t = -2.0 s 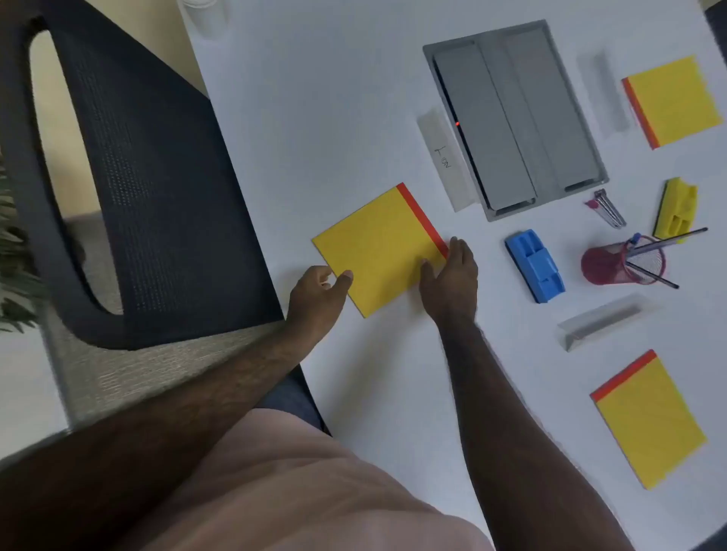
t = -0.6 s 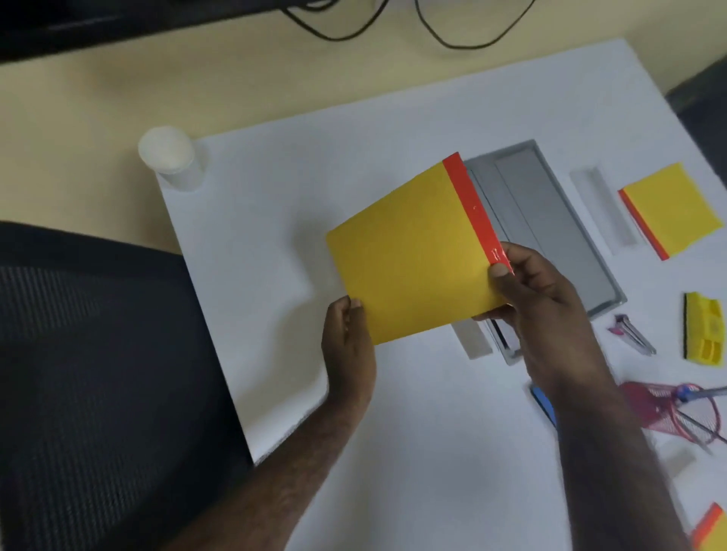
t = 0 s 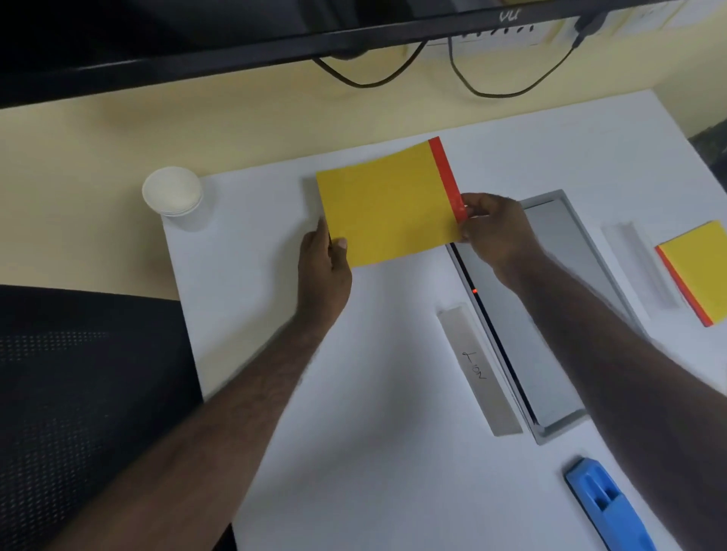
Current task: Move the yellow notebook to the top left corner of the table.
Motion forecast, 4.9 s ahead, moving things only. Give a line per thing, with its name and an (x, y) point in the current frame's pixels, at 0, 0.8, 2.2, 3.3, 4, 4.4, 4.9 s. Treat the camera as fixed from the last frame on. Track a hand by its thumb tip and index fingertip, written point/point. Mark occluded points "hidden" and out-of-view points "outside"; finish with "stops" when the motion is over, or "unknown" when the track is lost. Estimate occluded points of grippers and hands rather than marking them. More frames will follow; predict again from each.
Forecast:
yellow notebook with red spine: (390, 204) (370, 184) (358, 168) stops
left hand: (339, 240)/(325, 218) (359, 230)/(324, 205) outside outside outside outside outside
right hand: (470, 234)/(445, 212) (442, 205)/(427, 193) outside outside outside outside outside

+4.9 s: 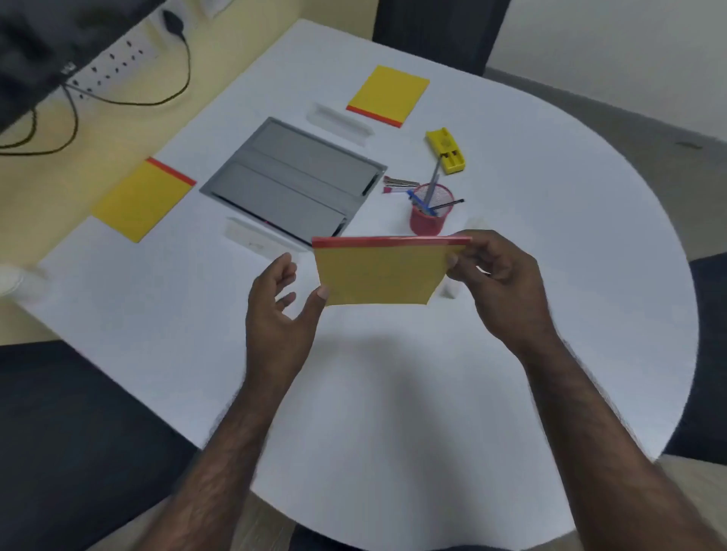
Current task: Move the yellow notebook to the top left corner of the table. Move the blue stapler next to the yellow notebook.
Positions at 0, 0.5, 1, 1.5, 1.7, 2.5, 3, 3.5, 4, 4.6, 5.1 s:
yellow notebook with red spine: (382, 269) (212, 218) (170, 193) (148, 201) (143, 198) stops
blue plastic stapler: (373, 257) (373, 257) (373, 257) (373, 257) (373, 257) (373, 257) (373, 257) (373, 257) (375, 268) (345, 277) (234, 251)
left hand: (318, 291)/(287, 263) (219, 292)/(209, 285) (141, 248)/(134, 232) (126, 242)/(123, 234) (118, 231)/(114, 232) (127, 236)/(119, 236) (212, 270)/(194, 255) (237, 303)/(225, 278) (242, 324)/(229, 296) (224, 317)/(208, 293) (155, 295)/(134, 285)
right hand: (448, 258)/(444, 242) (277, 229)/(273, 211) (211, 201)/(221, 186) (184, 201)/(178, 189) (177, 194)/(167, 185) (176, 201)/(187, 189) (257, 252)/(262, 233) (358, 281)/(371, 244) (374, 297)/(384, 273) (334, 309)/(346, 283) (223, 279)/(229, 252)

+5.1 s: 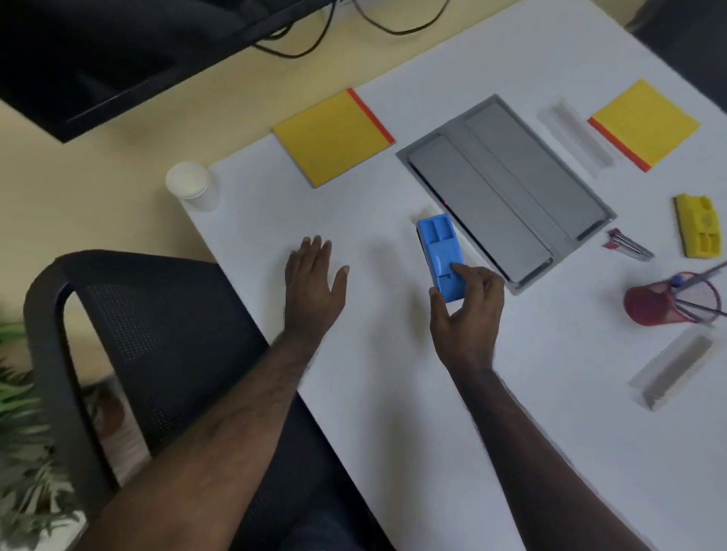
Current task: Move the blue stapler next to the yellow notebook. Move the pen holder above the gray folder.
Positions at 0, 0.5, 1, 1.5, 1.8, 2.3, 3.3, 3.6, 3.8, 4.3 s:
blue plastic stapler: (442, 257) (333, 192) (278, 154) (277, 161) (275, 170) stops
red mesh pen holder with pens: (670, 302) (670, 302) (670, 302) (670, 302) (670, 302) (670, 302) (670, 302) (670, 302) (666, 302) (662, 286)
left hand: (340, 269)/(322, 247) (304, 236)/(266, 215) (301, 235)/(265, 214) (302, 235)/(265, 214) (301, 236)/(264, 215) (306, 249)/(270, 234) (596, 324)/(574, 280) (615, 323)/(604, 275) (614, 310)/(605, 263) (567, 255)/(551, 216)
right hand: (437, 294)/(458, 268) (334, 221)/(344, 196) (283, 181)/(289, 158) (271, 182)/(283, 162) (287, 187)/(301, 173) (390, 266)/(407, 253) (639, 333)/(697, 344) (650, 303)/(709, 320) (644, 291)/(697, 306) (642, 270)/(684, 283)

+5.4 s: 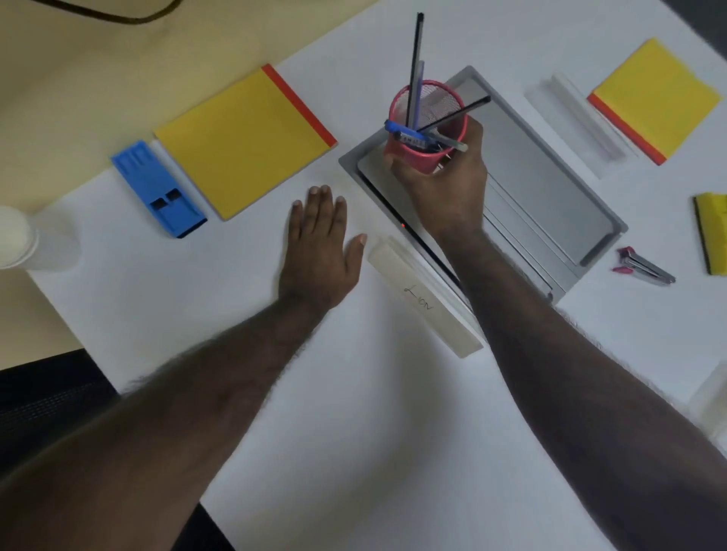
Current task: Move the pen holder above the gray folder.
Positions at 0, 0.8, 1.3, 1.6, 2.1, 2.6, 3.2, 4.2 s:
red mesh pen holder with pens: (425, 127) (346, 66) (344, 78) (344, 78) (344, 78) (344, 78) (344, 78) hidden
left hand: (356, 233)/(332, 198) (357, 233)/(330, 196) (355, 233)/(329, 199) (344, 231)/(329, 205) (395, 307)/(384, 268) outside outside outside
right hand: (391, 145)/(447, 118) (312, 93)/(362, 61) (358, 131)/(404, 94) (408, 211)/(446, 175) (532, 388)/(581, 349) outside outside outside

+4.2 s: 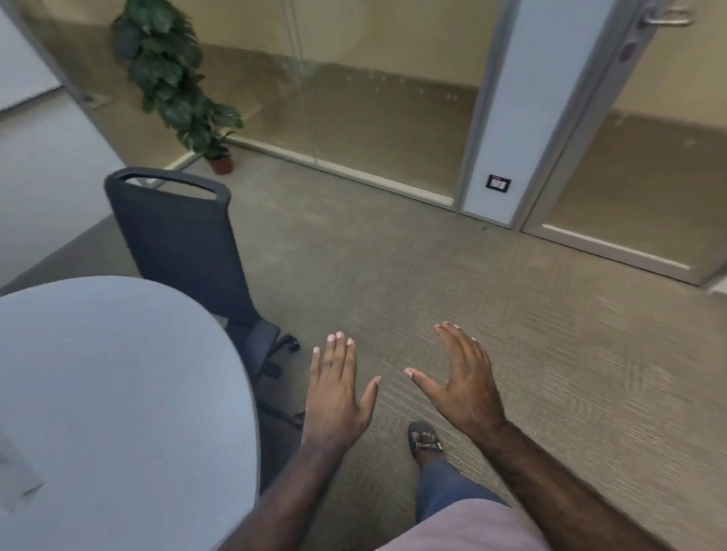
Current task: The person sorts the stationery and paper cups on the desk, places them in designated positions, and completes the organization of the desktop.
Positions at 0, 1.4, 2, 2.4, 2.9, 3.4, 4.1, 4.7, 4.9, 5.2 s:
left hand: (374, 379)/(346, 344) (361, 154)/(345, 142) (300, 116)/(282, 110) (252, 110)/(232, 107) (177, 113)/(155, 112) (101, 127)/(75, 130) outside outside outside outside
right hand: (411, 370)/(441, 329) (374, 139)/(392, 125) (310, 101)/(317, 88) (259, 94)/(261, 82) (179, 98)/(177, 86) (100, 114)/(90, 103) outside outside outside outside

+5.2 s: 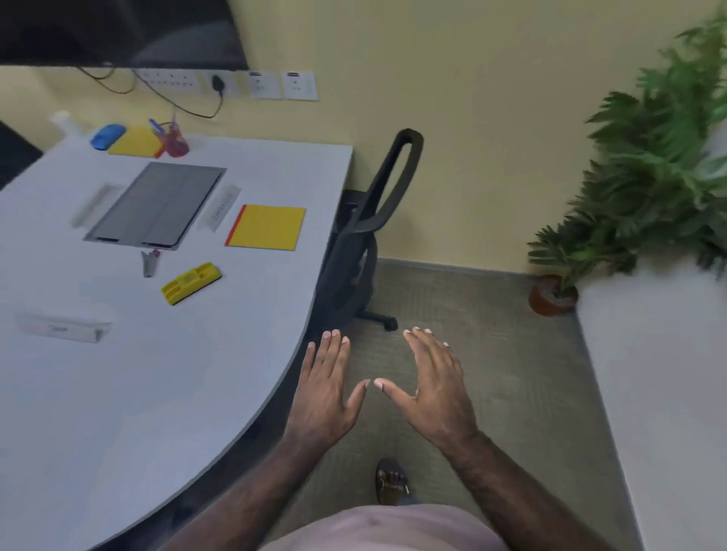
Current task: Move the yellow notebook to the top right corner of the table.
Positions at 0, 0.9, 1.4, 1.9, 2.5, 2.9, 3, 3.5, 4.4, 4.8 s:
yellow notebook with red spine: (266, 227) (266, 227) (266, 227) (266, 227) (265, 224) (275, 223) (277, 221) (274, 185) (259, 147) (258, 145)
left hand: (365, 381)/(342, 341) (261, 266)/(235, 249) (245, 243)/(218, 232) (243, 230)/(243, 248) (246, 225)/(252, 227) (257, 232)/(259, 232) (259, 231)/(260, 232) (254, 194)/(253, 197) (249, 165)/(247, 167) (246, 157)/(248, 157)
right hand: (381, 379)/(411, 334) (262, 244)/(274, 209) (239, 215)/(248, 185) (265, 205)/(277, 186) (282, 219)/(289, 203) (288, 214)/(297, 206) (289, 212)/(298, 205) (295, 172)/(296, 170) (282, 141)/(288, 137) (280, 145)/(285, 138)

